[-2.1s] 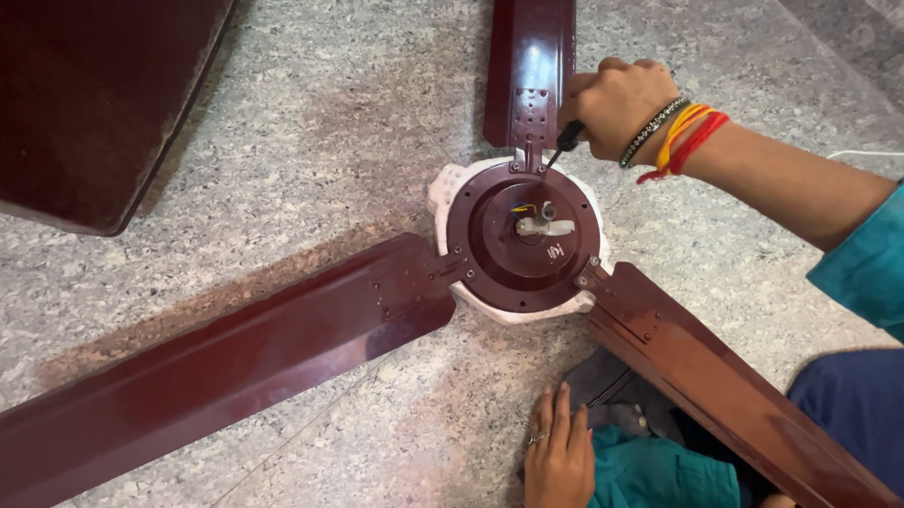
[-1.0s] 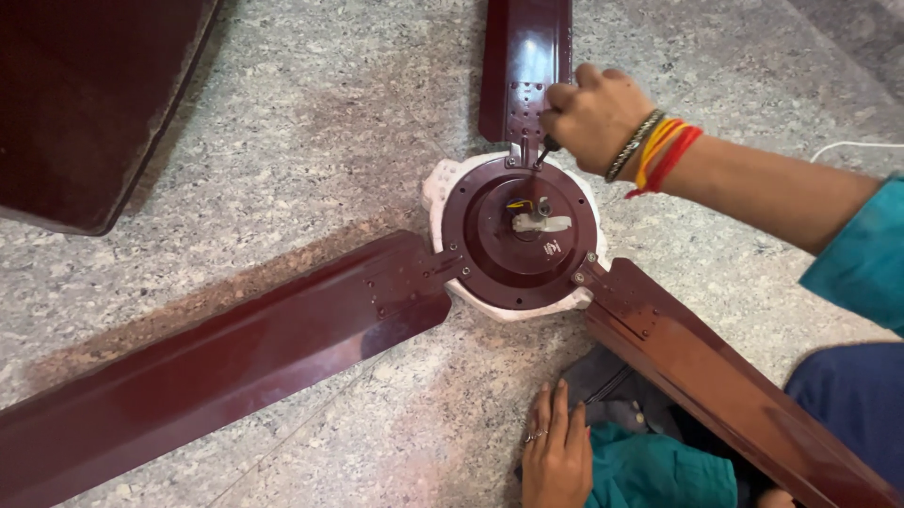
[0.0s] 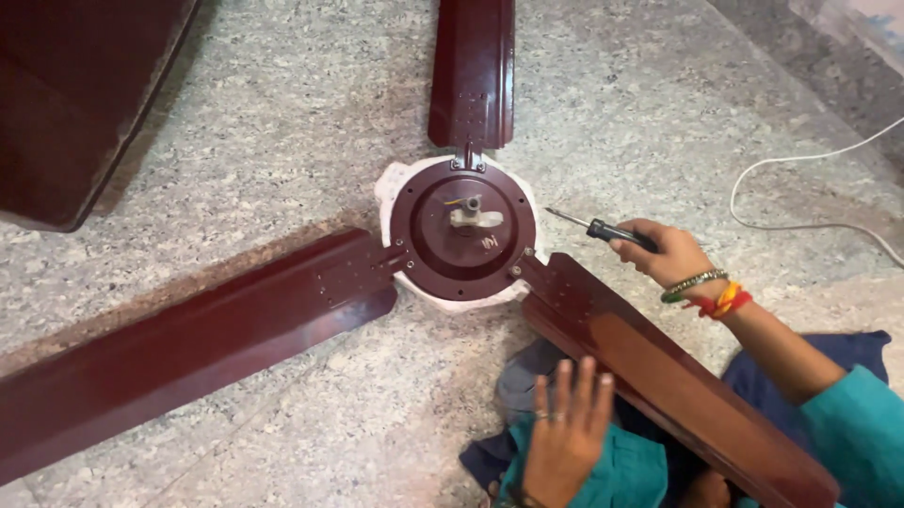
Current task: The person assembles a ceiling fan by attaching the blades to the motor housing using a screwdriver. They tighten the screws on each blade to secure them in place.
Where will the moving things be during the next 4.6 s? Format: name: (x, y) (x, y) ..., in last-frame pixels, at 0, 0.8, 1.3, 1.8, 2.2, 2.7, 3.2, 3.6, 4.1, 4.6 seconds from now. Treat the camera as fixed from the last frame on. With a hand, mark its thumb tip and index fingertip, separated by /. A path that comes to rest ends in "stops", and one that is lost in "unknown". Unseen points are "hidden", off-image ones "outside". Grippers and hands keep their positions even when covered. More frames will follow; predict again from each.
black-handled screwdriver: (602, 230) (595, 246) (584, 244) (576, 236) (576, 232) (575, 234) (576, 233) (573, 232) (560, 222) (554, 220)
left hand: (595, 416)/(600, 378) (662, 367)/(673, 337) (675, 365)/(685, 333) (676, 364)/(684, 332) (674, 366)/(681, 332) (670, 367)/(679, 333) (670, 373)/(682, 337) (669, 371)/(679, 336) stops
right hand: (614, 246)/(616, 237) (609, 259)/(603, 235) (597, 256)/(590, 234) (590, 246)/(584, 226) (591, 241)/(584, 224) (587, 239)/(582, 224) (589, 242)/(584, 223) (573, 231)/(581, 220) (570, 217)/(558, 195) (553, 213)/(570, 183)

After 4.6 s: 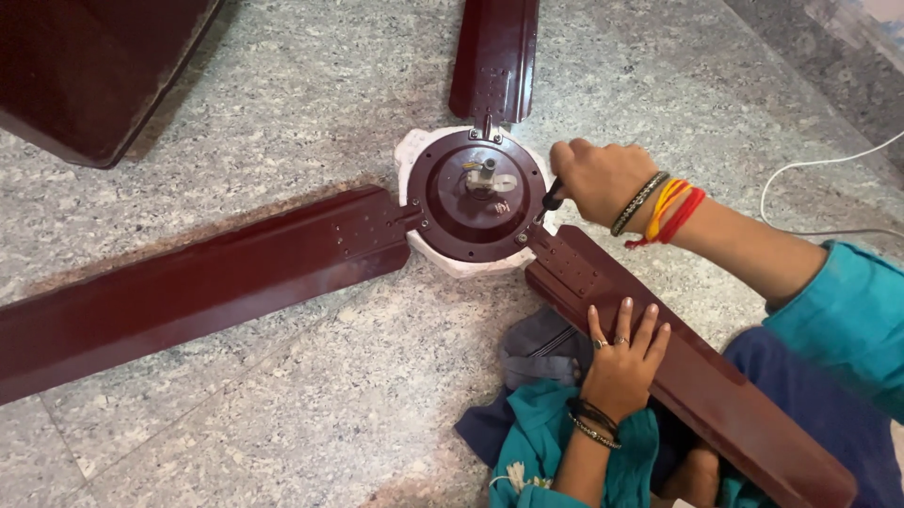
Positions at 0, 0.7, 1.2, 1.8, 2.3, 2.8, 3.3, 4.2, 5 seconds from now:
black-handled screwdriver: (552, 199) (555, 201) (558, 206) (552, 206) (550, 210) (551, 207) (550, 208) (547, 210) (551, 219)
right hand: (551, 192)/(570, 164) (548, 191)/(580, 167) (553, 195)/(579, 175) (544, 218)/(557, 188) (547, 197)/(553, 179) (552, 196)/(548, 169) (536, 192)/(547, 170) (541, 191)/(555, 178) (566, 221)/(557, 209)

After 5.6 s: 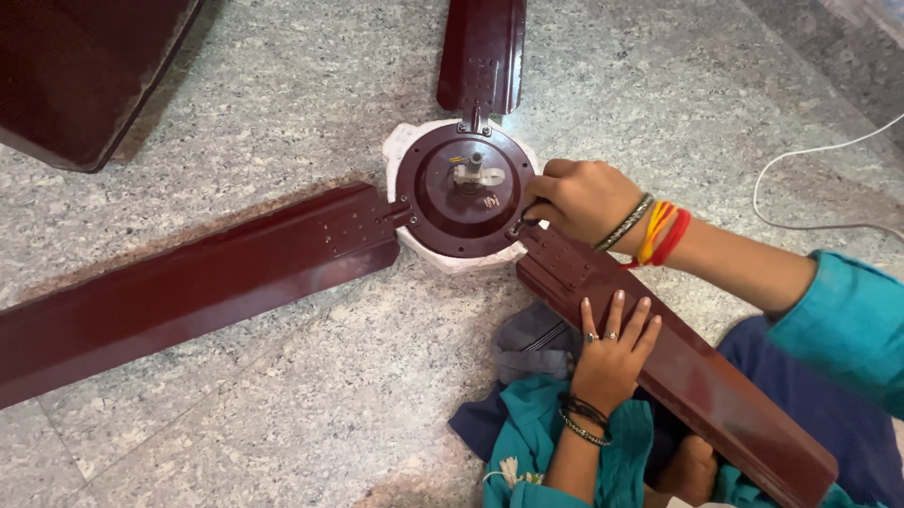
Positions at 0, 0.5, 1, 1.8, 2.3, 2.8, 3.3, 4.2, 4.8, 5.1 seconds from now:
black-handled screwdriver: (534, 212) (526, 215) (519, 218) (524, 228) (529, 221) (523, 226) (525, 224) (521, 230) (535, 226) (523, 226)
right hand: (532, 217)/(535, 201) (513, 225)/(492, 197) (523, 216)/(518, 181) (529, 237)/(524, 214) (541, 227)/(523, 196) (532, 220)/(525, 206) (523, 217)/(544, 210) (535, 239)/(533, 222) (540, 239)/(544, 204) (543, 230)/(533, 210)

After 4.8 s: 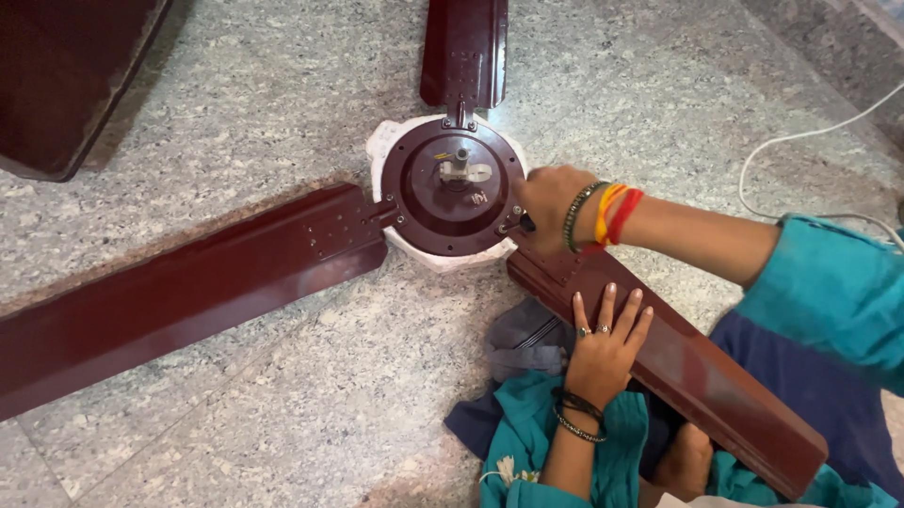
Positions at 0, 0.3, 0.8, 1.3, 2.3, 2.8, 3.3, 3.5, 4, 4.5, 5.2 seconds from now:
black-handled screwdriver: (527, 220) (515, 221) (515, 220) (512, 224) (574, 190) (561, 192) (558, 196) (555, 199) (534, 200) (545, 203) (542, 190)
right hand: (532, 233)/(535, 198) (535, 224)/(524, 204) (536, 237)/(516, 198) (533, 218)/(503, 193) (584, 189)/(575, 178) (579, 199)/(562, 186) (577, 200)/(561, 191) (572, 199)/(558, 195) (549, 203)/(550, 192) (560, 209)/(545, 189) (551, 193)/(546, 176)

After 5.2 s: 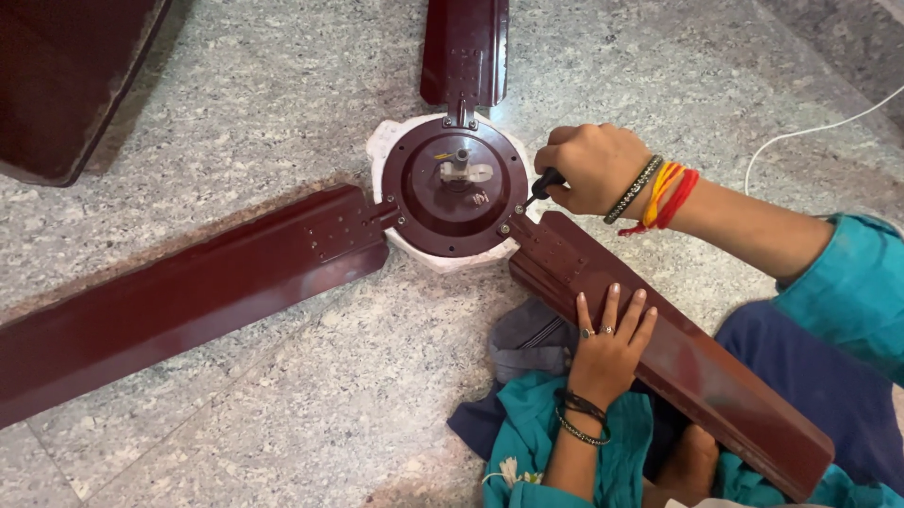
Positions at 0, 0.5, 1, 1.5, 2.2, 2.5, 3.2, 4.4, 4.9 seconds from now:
black-handled screwdriver: (542, 186) (541, 189) (546, 200) (534, 193) (535, 181) (532, 184) (529, 189) (525, 193) (535, 189)
right hand: (552, 189)/(546, 172) (552, 192)/(548, 177) (550, 203)/(555, 188) (530, 175)/(532, 156) (550, 178)/(526, 150) (550, 173)/(530, 154) (540, 188)/(528, 161) (514, 197)/(533, 172) (549, 201)/(536, 165)

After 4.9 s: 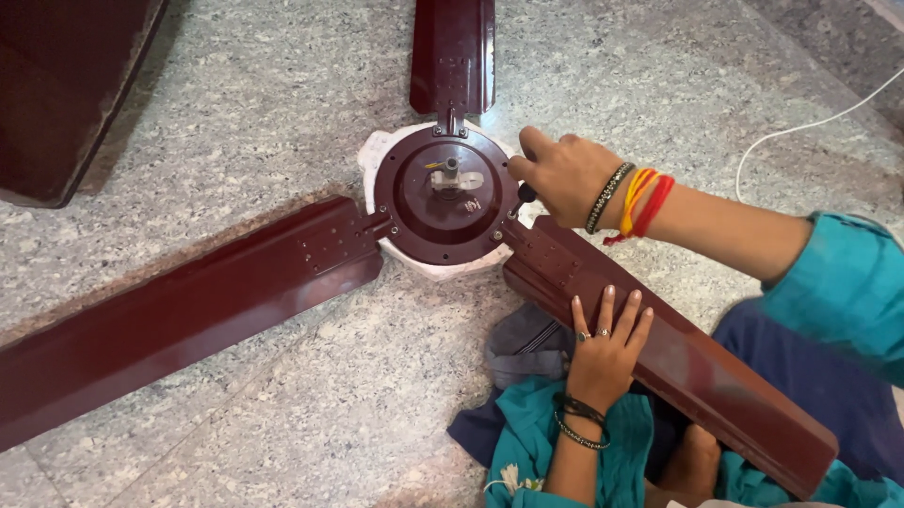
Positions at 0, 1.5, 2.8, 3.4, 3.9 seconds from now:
right hand: (542, 204)/(528, 168) (539, 205)/(527, 178) (525, 195)/(528, 179) (509, 201)/(527, 190) (541, 200)/(530, 188)

